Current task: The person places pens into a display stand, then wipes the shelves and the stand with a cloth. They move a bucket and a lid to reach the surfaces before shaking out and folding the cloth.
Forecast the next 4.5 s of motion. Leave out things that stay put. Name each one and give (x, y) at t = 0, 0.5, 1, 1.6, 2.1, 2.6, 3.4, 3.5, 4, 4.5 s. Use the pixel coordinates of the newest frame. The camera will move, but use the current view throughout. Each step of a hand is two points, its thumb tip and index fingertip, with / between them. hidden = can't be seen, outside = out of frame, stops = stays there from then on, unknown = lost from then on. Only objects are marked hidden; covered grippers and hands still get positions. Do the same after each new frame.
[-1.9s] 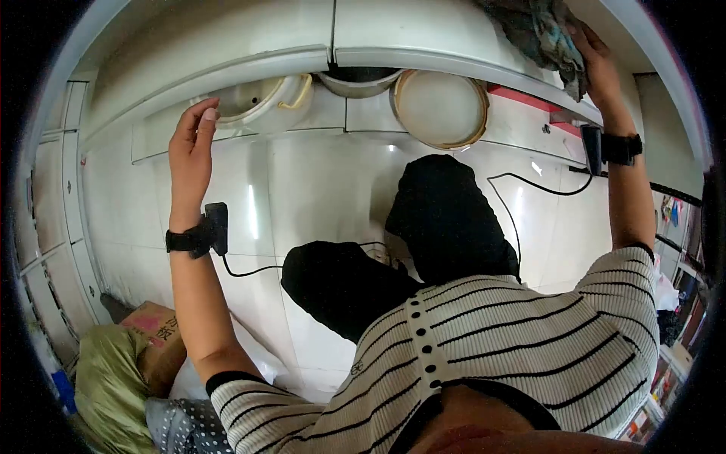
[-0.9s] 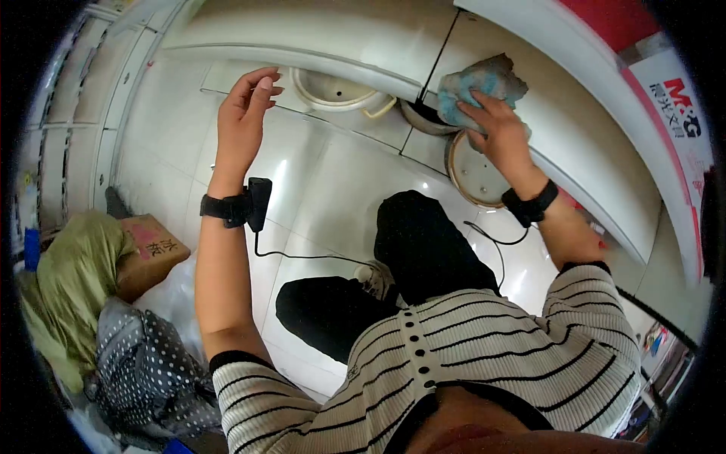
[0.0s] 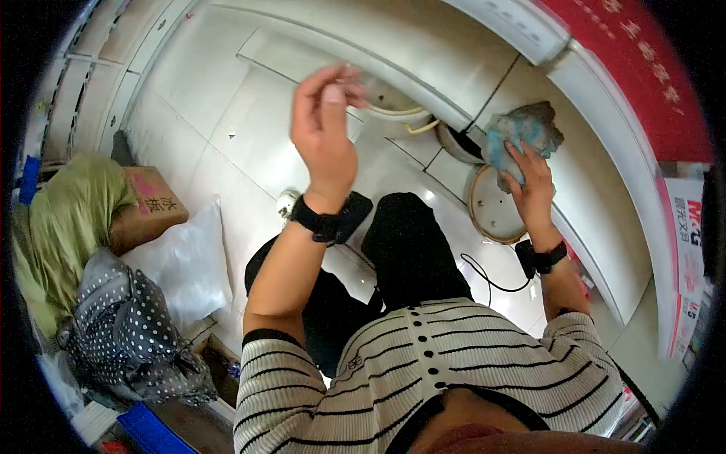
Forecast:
gray and blue cleaning cloth: (522, 136) (477, 101) (436, 75) (316, 16) (439, 83) (352, 26) (462, 25) (404, 5) (593, 149) (507, 87)
left hand: (330, 88)/(335, 66) (263, 123)/(276, 109) (235, 141)/(252, 128) (256, 140)/(266, 128) (275, 141)/(282, 130) (285, 136)/(290, 127) (304, 153)/(309, 141) (309, 153)/(312, 140) (322, 161)/(325, 147) (337, 163)/(343, 151)
right hand: (502, 175)/(508, 142) (463, 131)/(463, 107) (436, 119)/(430, 80) (306, 35)/(297, 17) (437, 128)/(429, 86) (345, 45)/(347, 26) (443, 29)/(447, 26) (398, 15)/(400, 9) (595, 153)/(592, 138) (504, 115)/(501, 97)

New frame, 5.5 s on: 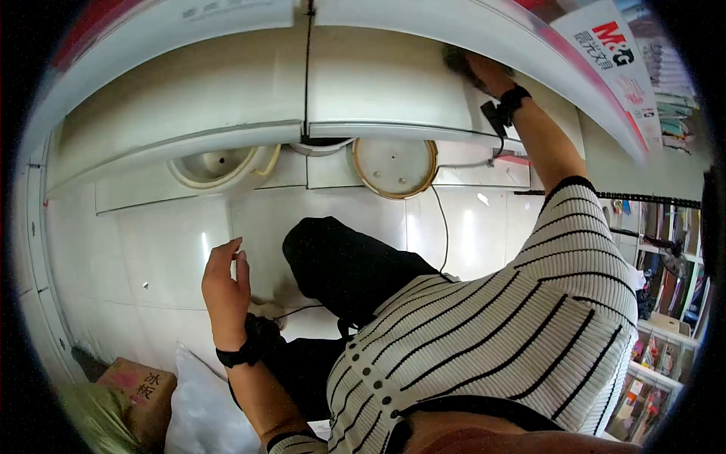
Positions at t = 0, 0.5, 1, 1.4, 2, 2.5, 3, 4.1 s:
gray and blue cleaning cloth: (463, 62) (529, 97) (418, 53) (170, 93) (257, 22) (114, 88) (176, 80) (110, 132)
left hand: (240, 254)/(237, 240) (244, 244)/(244, 231) (246, 258)/(241, 244) (244, 227)/(241, 211) (218, 206)/(222, 197) (214, 216)/(220, 207) (217, 254)/(224, 243) (230, 253)/(232, 248)
right hand: (467, 57)/(466, 46) (532, 90)/(532, 81) (411, 69)/(406, 48) (189, 110)/(177, 100) (241, 35)/(244, 30) (122, 96)/(121, 84) (181, 109)/(183, 86) (127, 152)/(109, 138)

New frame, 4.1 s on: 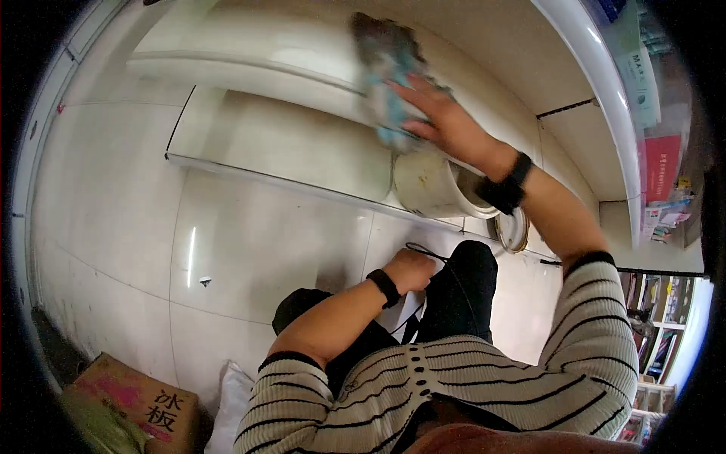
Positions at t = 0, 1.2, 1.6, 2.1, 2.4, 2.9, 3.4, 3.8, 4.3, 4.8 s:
gray and blue cleaning cloth: (391, 77) (387, 59) (388, 51) (227, 25) (159, 33) (117, 101) (210, 79) (127, 17) (416, 51) (189, 24)
left hand: (423, 279)/(420, 274) (481, 329)/(475, 318) (423, 118)/(426, 76) (227, 76)/(249, 37) (155, 71)/(169, 36) (106, 98)/(101, 101) (209, 76)/(182, 83) outside (415, 53)/(432, 45) (197, 3)/outside
right hand: (406, 125)/(390, 83) (379, 113)/(376, 62) (476, 122)/(480, 100) (467, 119)/(463, 100) (468, 117)/(464, 101) (464, 122)/(462, 102) (467, 119)/(463, 102) (465, 119)/(462, 103) (468, 117)/(463, 102) (470, 114)/(461, 102)

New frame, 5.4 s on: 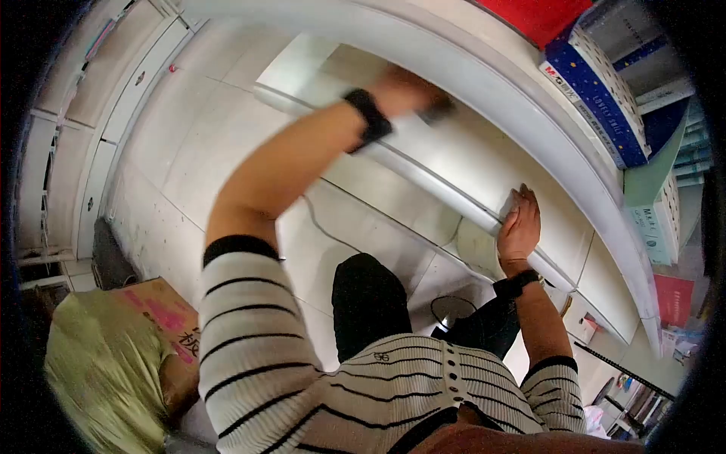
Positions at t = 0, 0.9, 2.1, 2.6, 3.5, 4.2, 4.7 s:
gray and blue cleaning cloth: (429, 103) (369, 57) (452, 112) (340, 59) (490, 131) (287, 49) (487, 149)
left hand: (441, 90)/(450, 70) (380, 48)/(385, 35) (444, 98)/(456, 78) (374, 73)/(376, 47) (495, 146)/(510, 129) (285, 48)/(282, 39) (485, 145)/(494, 125)

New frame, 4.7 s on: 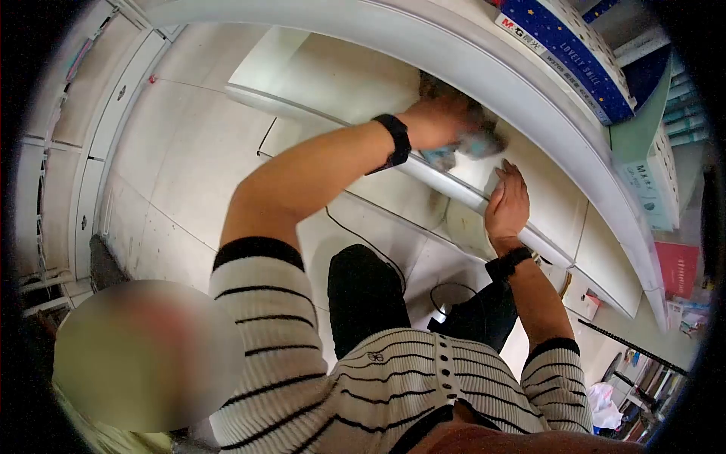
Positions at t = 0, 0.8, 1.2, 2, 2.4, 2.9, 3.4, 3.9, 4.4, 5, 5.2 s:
gray and blue cleaning cloth: (464, 124) (490, 120) (485, 106) (320, 49) (486, 114) (603, 245) (511, 148) (576, 226) (595, 241) (590, 223) (589, 229)
left hand: (462, 120)/(470, 99) (512, 119)/(513, 92) (495, 92)/(493, 70) (350, 26)/(345, 8) (507, 109)/(510, 86) (601, 251)/(612, 241) (510, 157)/(509, 135) (576, 227)/(586, 205) (589, 259)/(590, 245) (584, 238)/(593, 226) (581, 245)/(593, 231)
right hand: (503, 183)/(500, 170) (499, 184)/(500, 169) (500, 184)/(500, 168) (497, 186)/(500, 173) (511, 221)/(514, 210) (609, 279)/(613, 273) stops

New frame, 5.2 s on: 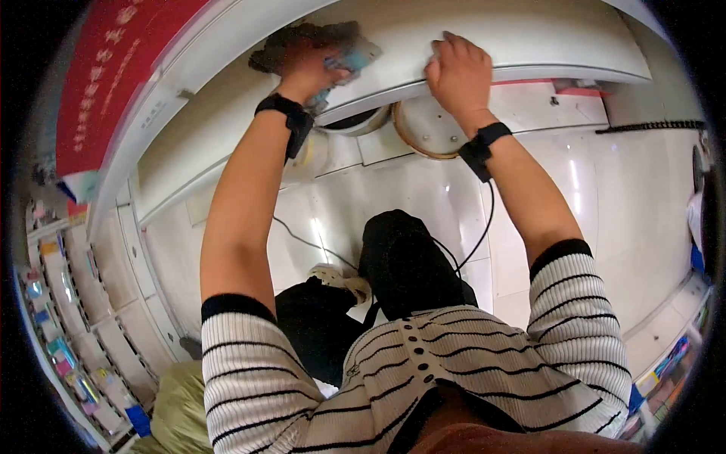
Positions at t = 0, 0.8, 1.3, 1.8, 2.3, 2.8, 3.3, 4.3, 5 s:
gray and blue cleaning cloth: (322, 56) (308, 71) (281, 181) (326, 216) (323, 215) (329, 218) (346, 206) stops
left hand: (341, 74)/(341, 47) (310, 54)/(287, 31) (266, 189)/(252, 166) (313, 231)/(313, 206) (316, 210)/(318, 194) (319, 209)/(324, 196) (320, 209)/(334, 193) (336, 215)/(341, 203) (337, 211)/(343, 203)
right hand: (436, 59)/(439, 44) (435, 60)/(442, 46) (435, 62)/(441, 45) (343, 195)/(351, 171) (318, 208)/(327, 195) (318, 242)/(331, 203) (345, 231)/(362, 191) (341, 210)/(351, 194) (342, 208)/(351, 192)

